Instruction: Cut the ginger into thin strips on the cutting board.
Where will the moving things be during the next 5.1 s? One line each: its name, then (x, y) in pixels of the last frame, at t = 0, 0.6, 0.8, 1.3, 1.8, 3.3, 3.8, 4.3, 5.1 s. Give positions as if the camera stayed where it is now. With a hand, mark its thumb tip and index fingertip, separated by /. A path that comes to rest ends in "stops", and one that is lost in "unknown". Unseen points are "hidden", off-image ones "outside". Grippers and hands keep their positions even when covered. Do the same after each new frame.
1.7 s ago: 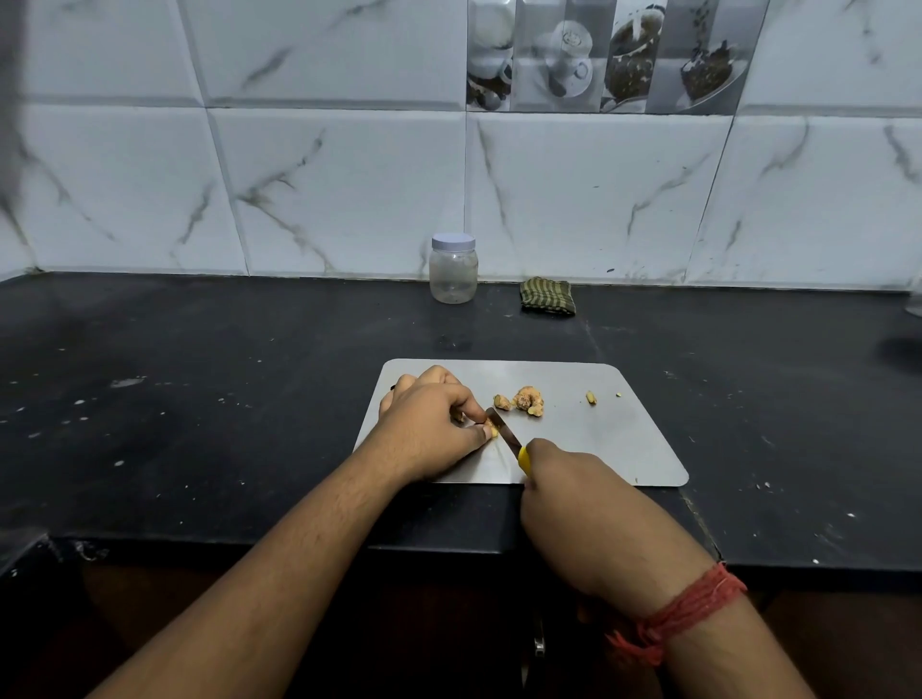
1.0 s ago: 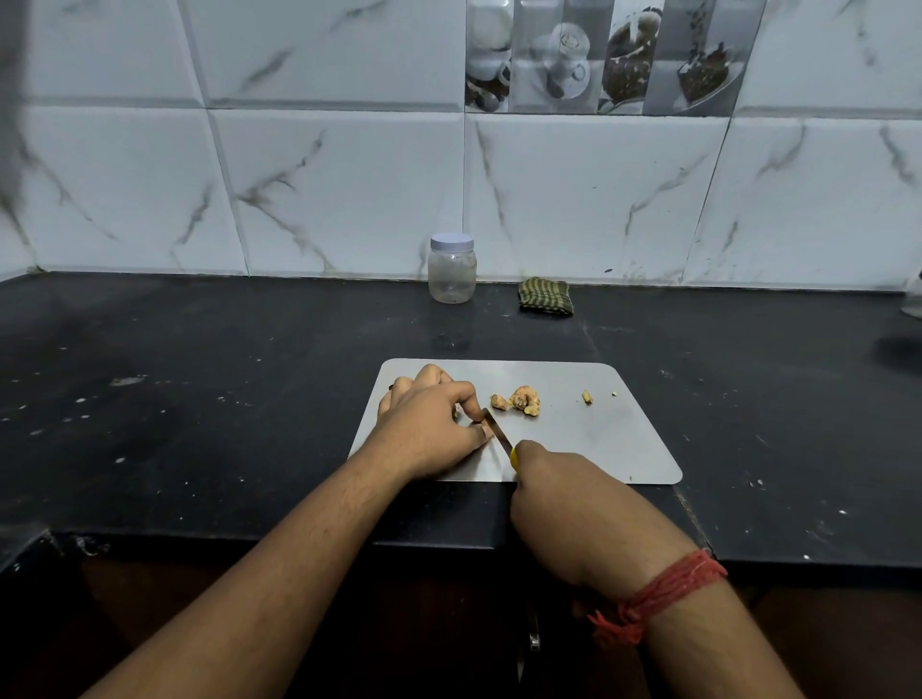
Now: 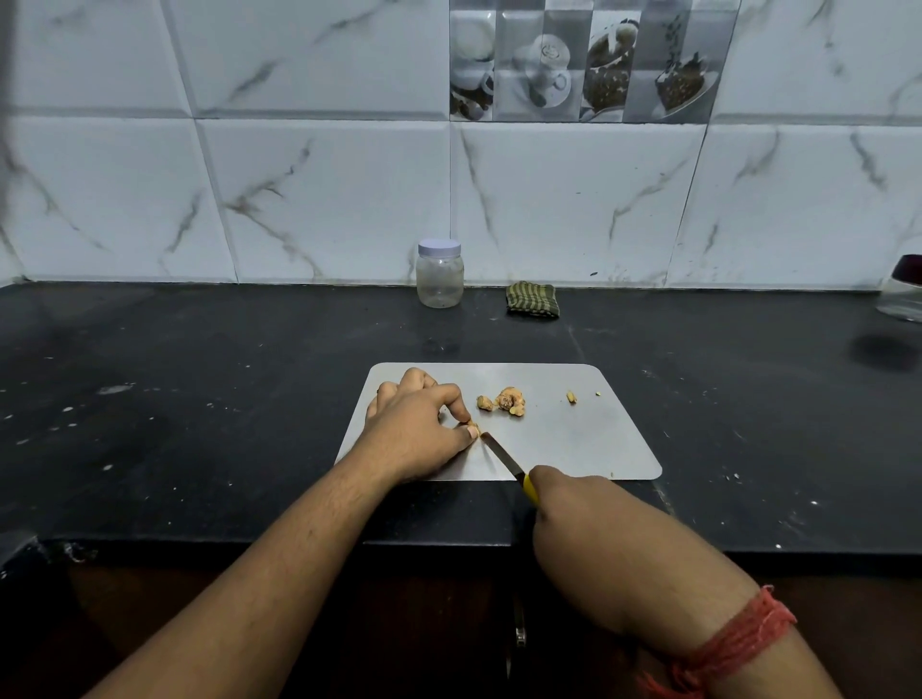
yellow-handled knife: (516, 470) (545, 439) (547, 438) (512, 436) (500, 425) (463, 425) (465, 430) (468, 435) (479, 444)
small ginger sliver: (474, 429) (498, 426) stops
left hand: (479, 424)/(468, 424) (502, 414)/(495, 407) (451, 388)/(455, 374) (443, 397)/(446, 388) (466, 408)/(464, 388) (457, 415)/(446, 409) (453, 412)/(442, 403) (455, 408)/(443, 402) (446, 408)/(437, 395)
right hand: (551, 507)/(538, 514) (576, 471)/(556, 476) (583, 477)/(559, 473) (538, 470)/(517, 463) (521, 456)/(506, 448) (486, 470)/(475, 456) unknown

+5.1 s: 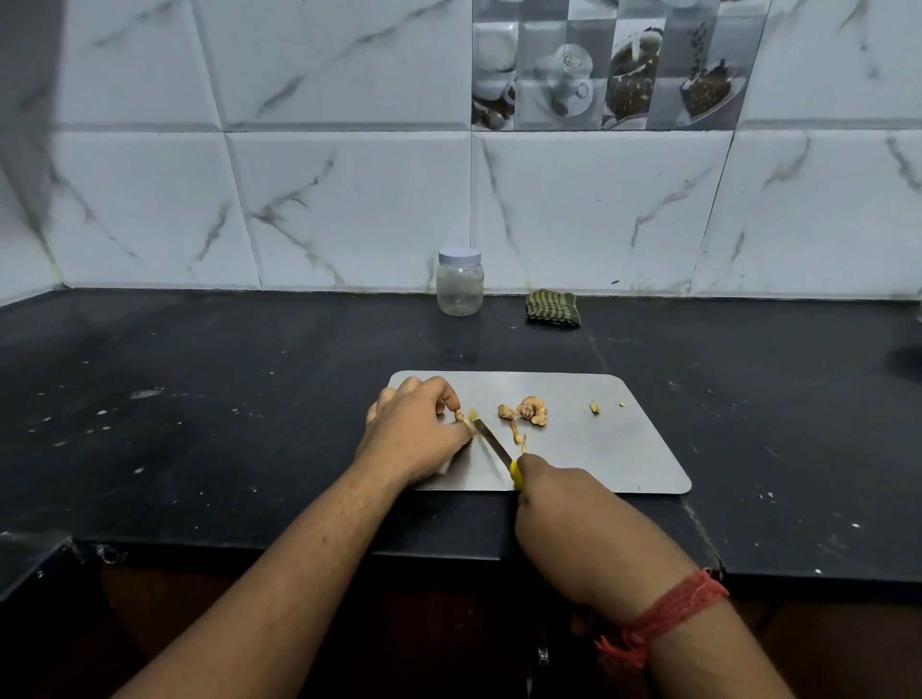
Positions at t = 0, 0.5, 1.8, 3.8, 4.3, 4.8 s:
yellow-handled knife: (503, 455) (540, 433) (521, 460) hidden (545, 450) (512, 444)
pale ginger slice: (465, 419) (493, 422) (496, 440) stops
left hand: (468, 418)/(459, 404) (502, 414)/(497, 401) (503, 430)/(495, 426) (500, 425)/(493, 429) (497, 425)/(496, 422) (497, 426)/(491, 429)
right hand: (532, 490)/(517, 489) (567, 472)/(548, 464) (538, 492)/(527, 489) unknown

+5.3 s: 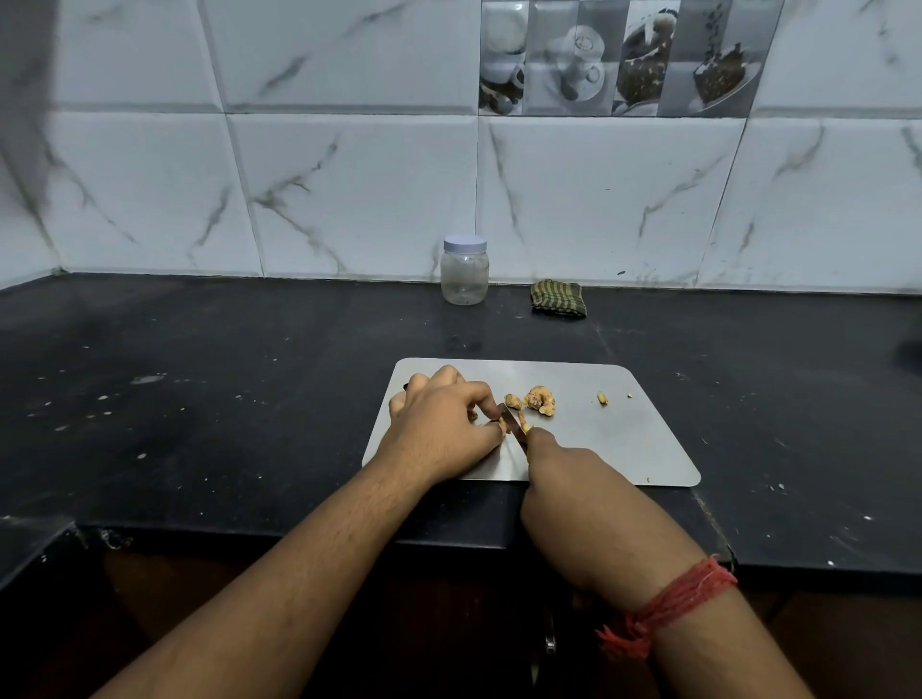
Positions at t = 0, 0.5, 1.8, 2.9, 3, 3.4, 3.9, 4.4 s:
yellow-handled knife: (517, 431) (512, 424) (514, 426) (518, 427) (518, 427) (522, 439) (570, 441) (605, 409)
left hand: (507, 413)/(501, 414) (505, 415)/(498, 422) (508, 411)/(501, 407) (505, 410)/(498, 422) (505, 409)/(497, 420) (502, 409)/(499, 418) (498, 403)/(501, 394) (517, 412)/(515, 411)

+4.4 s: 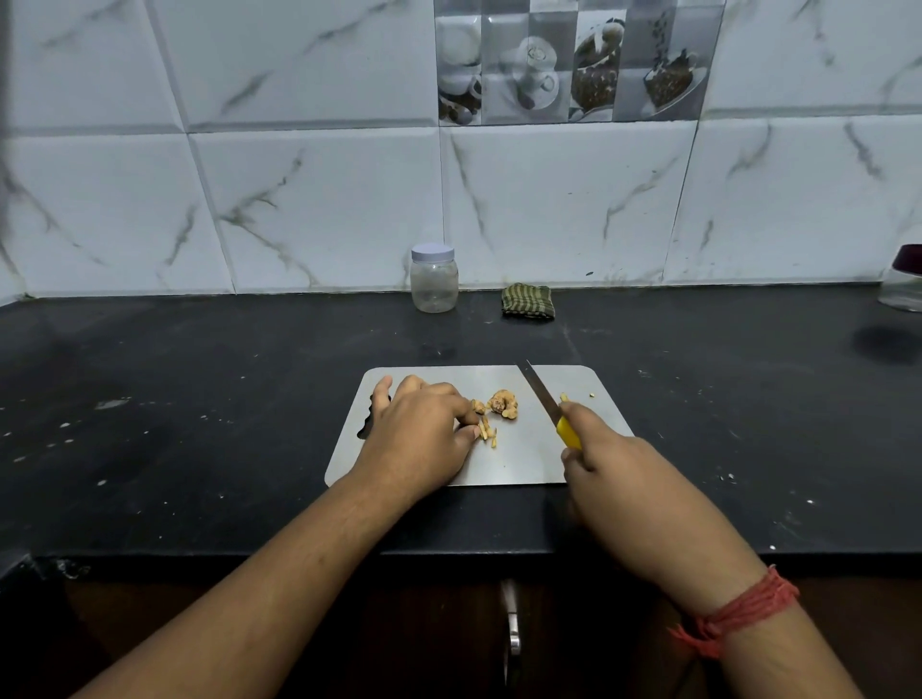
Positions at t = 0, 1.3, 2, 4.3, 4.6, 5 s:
yellow-handled knife: (553, 411) (485, 389) (471, 390) (448, 418) stops
left hand: (478, 417)/(477, 417) (444, 410)/(444, 404) (447, 412)/(441, 402) (444, 409)/(429, 416) (443, 411)/(431, 417) (439, 404)/(430, 415)
right hand: (571, 440)/(553, 405) (493, 411)/(488, 402) (488, 407)/(475, 380) (484, 483)/(496, 481) (495, 482)/(502, 484) (492, 479)/(494, 482)

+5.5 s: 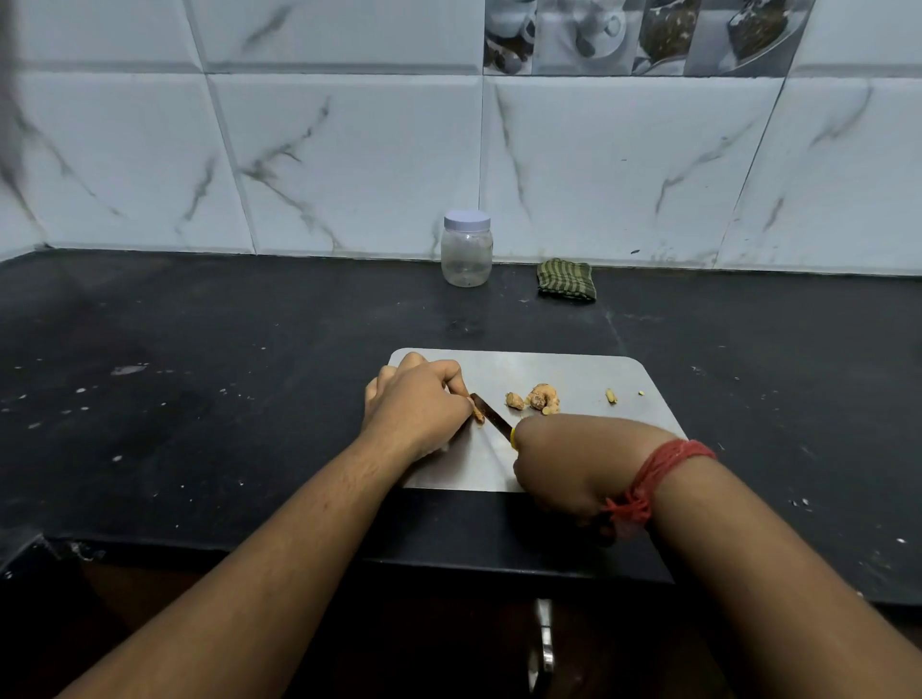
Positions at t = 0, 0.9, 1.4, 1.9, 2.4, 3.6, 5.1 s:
yellow-handled knife: (500, 424) (491, 427) (503, 438) (533, 464) (602, 413) (569, 411) (517, 440)
brown ginger slice: (478, 414) (478, 417) (481, 420) (480, 414) (517, 428) (533, 432) (533, 432)
small round ginger knob: (516, 402) (516, 402) (516, 402) (516, 402) (516, 402) (483, 419) (491, 424)
left hand: (460, 397)/(463, 404) (456, 397)/(464, 403) (465, 396)/(466, 405) (471, 395)/(471, 401) (513, 415)/(508, 416) (475, 409)/(491, 400) (495, 415)/(491, 413)
right hand: (557, 495)/(551, 486) (508, 502)/(513, 511) (535, 522)/(550, 541) (573, 497)/(566, 506) (615, 454)/(626, 477) (570, 444)/(594, 471) (546, 489)/(536, 457)

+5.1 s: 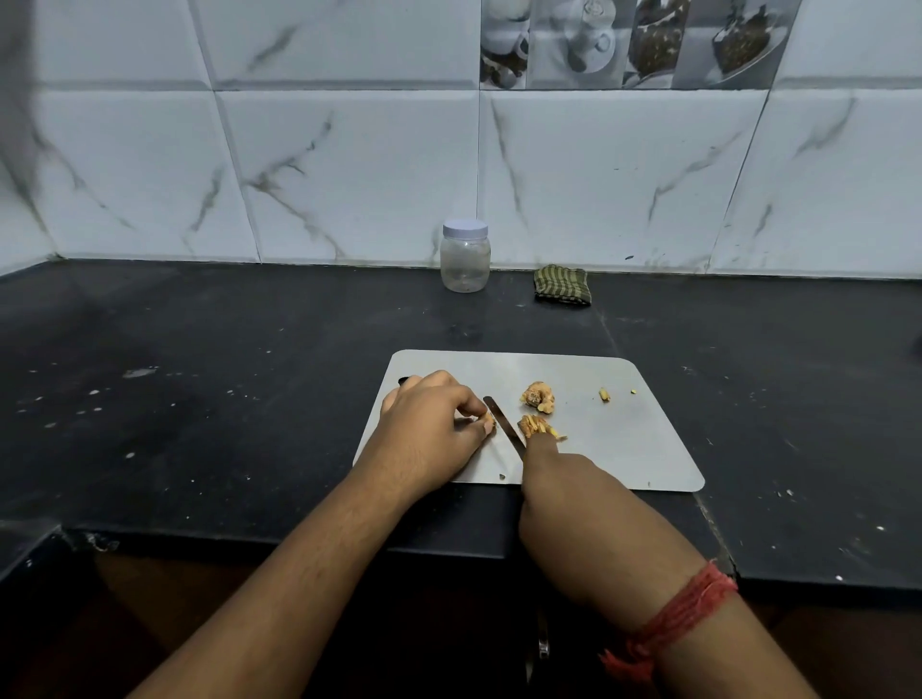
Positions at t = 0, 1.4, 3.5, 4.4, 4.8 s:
yellow-handled knife: (511, 434) (509, 430) (544, 459) (560, 431) (562, 429)
small round ginger knob: (488, 422) (489, 421) (488, 421) (477, 410) (469, 407)
left hand: (492, 413)/(488, 411) (493, 407)/(486, 405) (488, 409)/(476, 415) (474, 394)/(464, 406) (453, 394)/(452, 395)
right hand: (540, 480)/(530, 450) (534, 488)/(530, 448) (569, 501)/(580, 519) (568, 464)/(584, 486) (571, 463)/(584, 485)

